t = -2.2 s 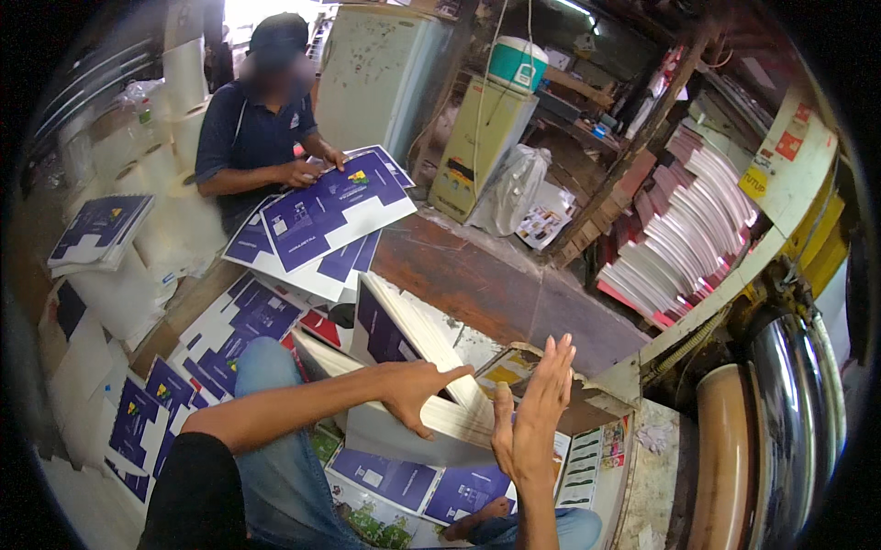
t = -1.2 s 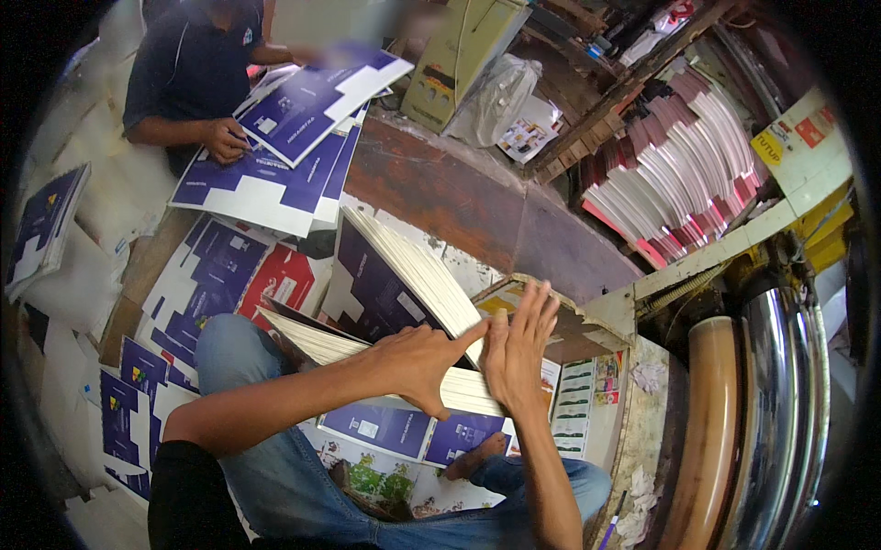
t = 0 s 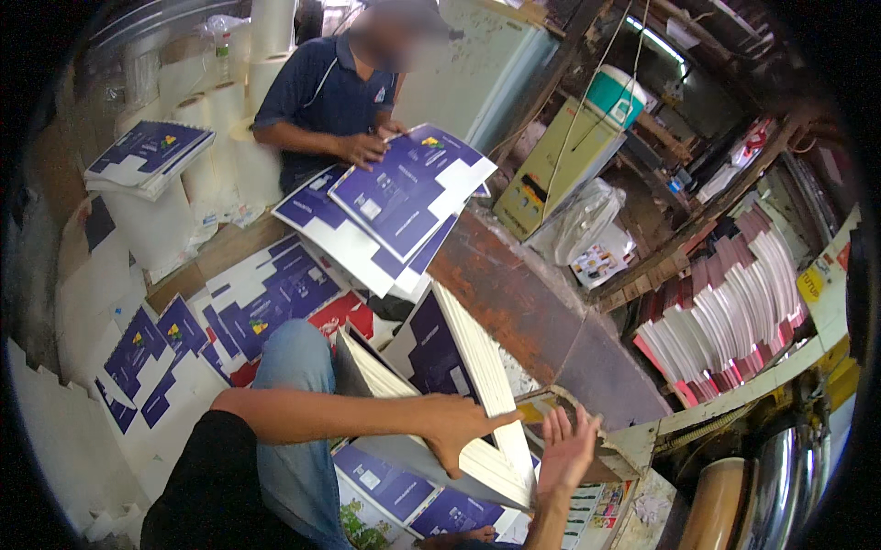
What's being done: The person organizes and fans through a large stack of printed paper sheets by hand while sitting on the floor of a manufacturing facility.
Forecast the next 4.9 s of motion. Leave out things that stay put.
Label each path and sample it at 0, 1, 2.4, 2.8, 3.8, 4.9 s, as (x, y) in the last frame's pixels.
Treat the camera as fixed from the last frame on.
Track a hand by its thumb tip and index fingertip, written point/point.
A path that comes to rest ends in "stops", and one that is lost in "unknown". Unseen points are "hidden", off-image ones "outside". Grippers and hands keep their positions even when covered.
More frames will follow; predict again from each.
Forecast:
large stack of purple printed sheets: (447, 399) (444, 389) (458, 400) (461, 408) (453, 404) (430, 385)
right hand: (592, 421)/(576, 406) (463, 482)/(532, 417) (530, 459)/(553, 431) (588, 486)/(547, 470) (527, 461)/(546, 438) (463, 484)/(540, 416)

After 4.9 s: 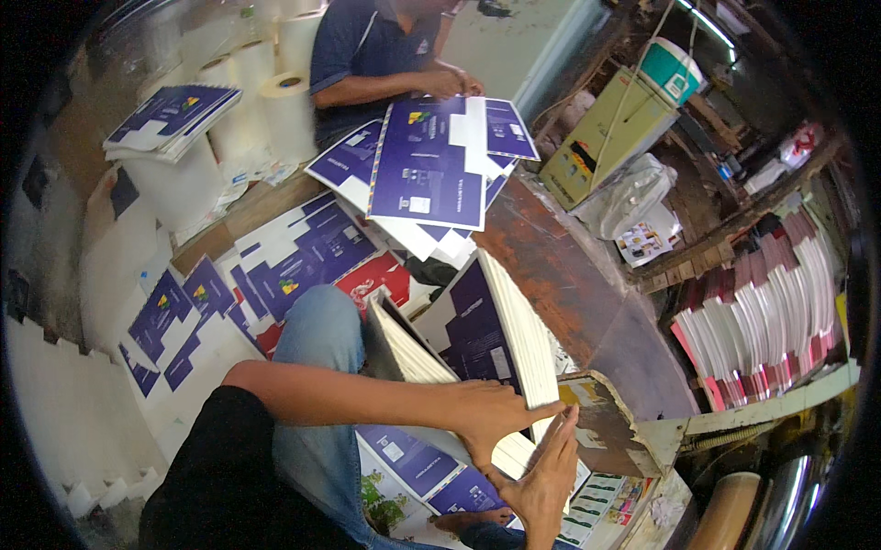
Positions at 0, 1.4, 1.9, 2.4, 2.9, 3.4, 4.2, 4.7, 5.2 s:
large stack of purple printed sheets: (468, 364) (482, 374) (484, 372) (486, 374) (479, 359) (469, 361) (508, 418) (505, 415) (488, 399)
left hand: (483, 468)/(562, 397) (406, 344)/(423, 346) (440, 338)/(447, 332) (490, 350)/(493, 329) (465, 464)/(546, 402) (465, 457)/(551, 387) (456, 464)/(537, 379) (462, 466)/(545, 380) (474, 467)/(553, 380)
right hand: (491, 473)/(582, 410) (488, 483)/(567, 419) (488, 487)/(568, 420) (497, 475)/(567, 417) (490, 470)/(572, 401) (491, 470)/(552, 402) (615, 517)/(656, 504) outside outside

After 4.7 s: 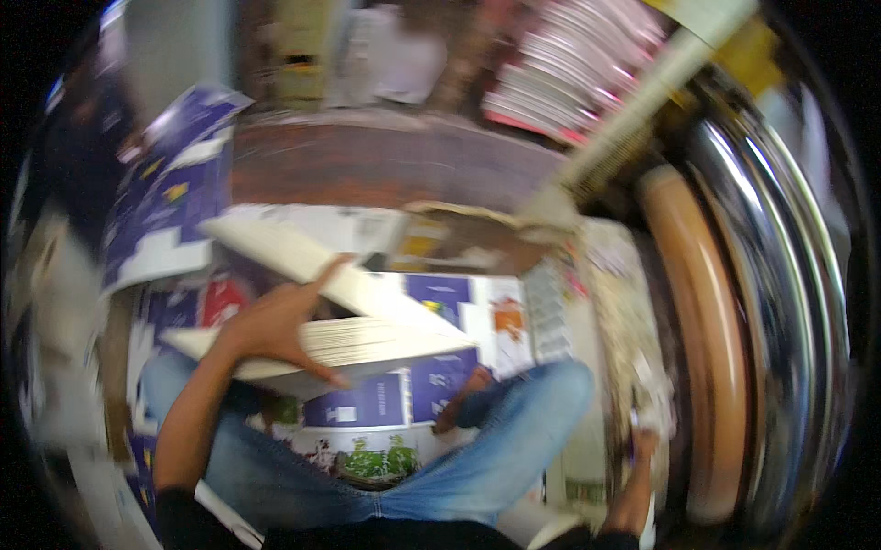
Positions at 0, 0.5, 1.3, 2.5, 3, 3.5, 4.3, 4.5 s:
large stack of purple printed sheets: (330, 316) (305, 318) (298, 307) (320, 303) (319, 303) (321, 302) (357, 306) (359, 322)
purple-handled knife: (635, 423) (658, 352) (422, 301) (553, 341) (642, 381) (630, 406) stops
left hand: (338, 388)/(342, 257) (348, 380)/(346, 251) (355, 385)/(353, 249) (333, 370)/(347, 250) (334, 305)/(352, 248) (336, 308)/(364, 248) (349, 290)/(342, 234) (350, 289)/(345, 232)
right hand: (631, 428)/(640, 433) (651, 362)/(655, 353) (448, 315)/(433, 297) (568, 350)/(549, 340) (647, 378)/(656, 371) (455, 373)/(455, 312) (353, 419)/(370, 373) (418, 411)/(433, 333)

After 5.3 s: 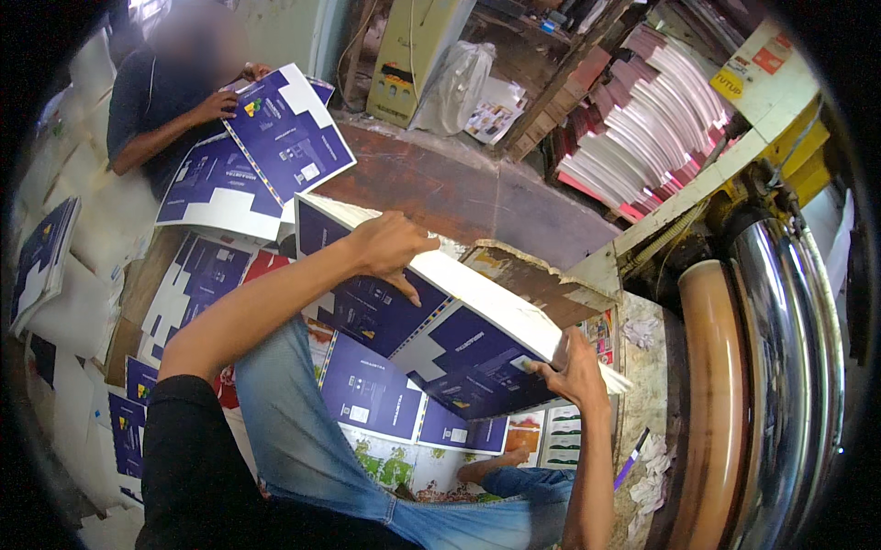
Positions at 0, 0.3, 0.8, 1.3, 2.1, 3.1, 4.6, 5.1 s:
large stack of purple printed sheets: (434, 313) (431, 320) (430, 358) (434, 354) (429, 360) (416, 343) (388, 355) (387, 360)
left hand: (414, 302)/(415, 252) (412, 312)/(412, 261) (397, 359)/(388, 305) (393, 360)/(389, 305) (394, 355)/(389, 302) (392, 349)/(383, 289) (372, 308)/(360, 289) (369, 337)/(389, 287)
right hand: (525, 366)/(561, 342) (500, 370)/(546, 342) (493, 382)/(534, 344) (456, 376)/(501, 349) (459, 384)/(511, 327) (497, 386)/(559, 349) (451, 335)/(454, 315) (442, 341)/(447, 299)

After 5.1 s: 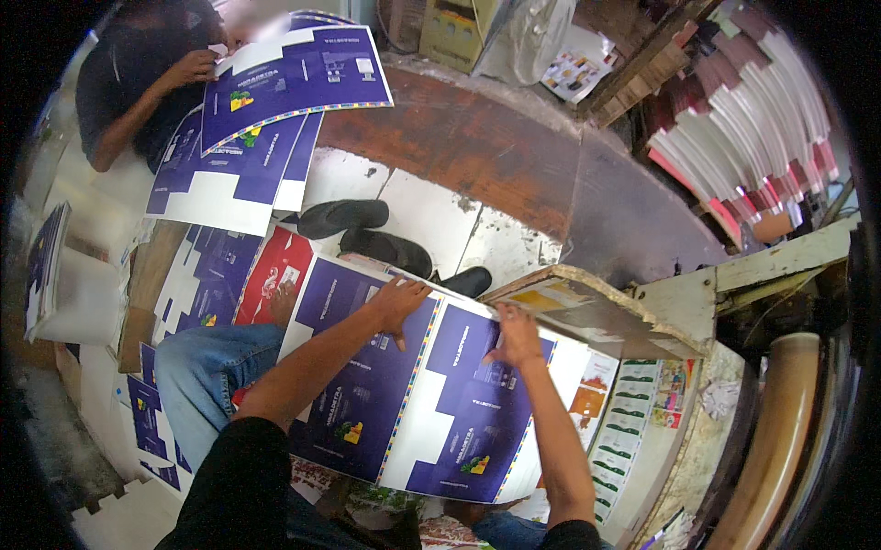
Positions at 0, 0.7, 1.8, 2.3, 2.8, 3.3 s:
thin bundle of purple printed sheets: hidden hidden (467, 413) (482, 476) outside (342, 382)
left hand: (396, 351)/(428, 287) (400, 349)/(430, 291) (367, 401)/(428, 350) (363, 404)/(424, 355) outside/(449, 535) (299, 346)/(297, 309)
right hand: (487, 363)/(502, 308) (473, 364)/(497, 310) (479, 359)/(502, 330) (506, 463)/(555, 445) outside (348, 291)/(409, 266)

